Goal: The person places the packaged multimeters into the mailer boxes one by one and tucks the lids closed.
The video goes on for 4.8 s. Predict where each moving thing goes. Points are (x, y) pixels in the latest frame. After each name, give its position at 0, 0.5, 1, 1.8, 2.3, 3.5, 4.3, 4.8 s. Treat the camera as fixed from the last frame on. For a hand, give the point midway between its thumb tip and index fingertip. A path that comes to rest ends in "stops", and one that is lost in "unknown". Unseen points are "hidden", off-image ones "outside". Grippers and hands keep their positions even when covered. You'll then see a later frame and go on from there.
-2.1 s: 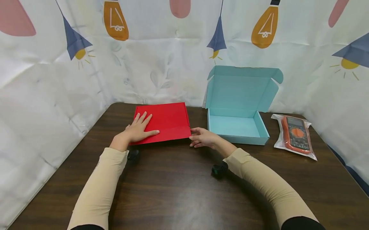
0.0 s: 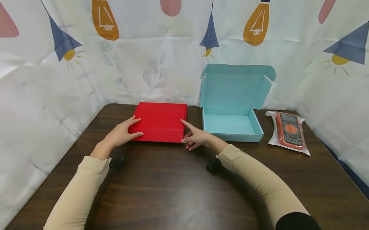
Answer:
left hand: (133, 127) (124, 132) (122, 133) (119, 133) (121, 133) (134, 129) (139, 127) (140, 126)
right hand: (174, 131) (174, 131) (174, 131) (174, 131) (175, 131) (170, 128) stops

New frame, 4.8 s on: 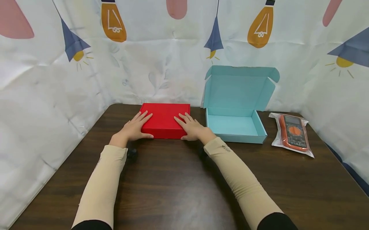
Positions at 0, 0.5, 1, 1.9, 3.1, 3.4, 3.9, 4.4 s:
left hand: (145, 126) (144, 125) (144, 125) (145, 125) (152, 116) (162, 110) (179, 111) (194, 115)
right hand: (172, 129) (173, 129) (172, 128) (173, 128) (193, 127) (208, 120) (236, 110) (263, 108)

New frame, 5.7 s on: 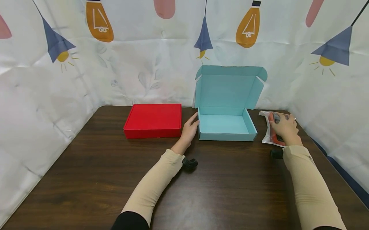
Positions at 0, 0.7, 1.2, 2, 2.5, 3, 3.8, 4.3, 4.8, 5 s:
orange multimeter in plastic bag: (280, 130) (280, 129) (280, 129) (281, 129) (282, 128) (282, 128) (278, 128) (267, 125) (252, 122) (246, 120)
right hand: (273, 118) (270, 120) (271, 120) (272, 119) (272, 118) (272, 118) (266, 120) (256, 119) (242, 119) (236, 118)

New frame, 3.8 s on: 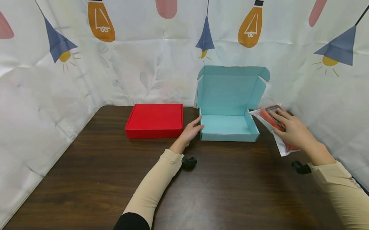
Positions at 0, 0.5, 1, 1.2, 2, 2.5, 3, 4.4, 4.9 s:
orange multimeter in plastic bag: (281, 128) (269, 126) (254, 123) (248, 120) (236, 116) (232, 114) (230, 115) (226, 122) (225, 123)
right hand: (268, 120) (258, 120) (243, 120) (237, 119) (224, 121) (219, 121) (218, 122) (214, 126) (211, 126)

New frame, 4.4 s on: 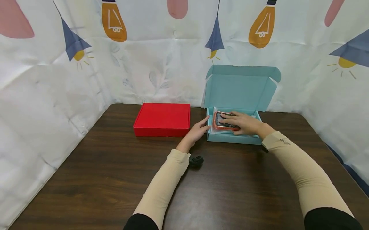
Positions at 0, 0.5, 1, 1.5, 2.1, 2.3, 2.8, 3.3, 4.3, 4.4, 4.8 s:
left hand: (205, 120) (205, 120) (204, 120) (204, 120) (204, 120) (203, 120) (197, 107) (200, 96) (205, 99) (206, 101) (205, 103)
right hand: (221, 126) (219, 127) (220, 126) (220, 126) (230, 121) (236, 118) (265, 104) (273, 97) (265, 101) (265, 103) (264, 107)

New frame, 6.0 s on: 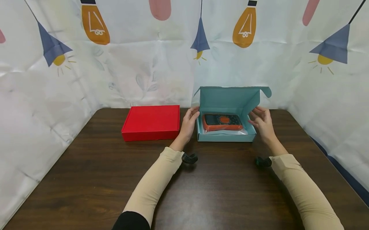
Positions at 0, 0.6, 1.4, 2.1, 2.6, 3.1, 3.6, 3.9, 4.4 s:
left hand: (193, 109) (192, 113) (190, 117) (191, 106) (198, 111) (195, 111) (193, 110) (192, 112) (194, 116)
right hand: (252, 112) (252, 114) (253, 116) (260, 104) (253, 111) (250, 112) (246, 112) (244, 113) (242, 118)

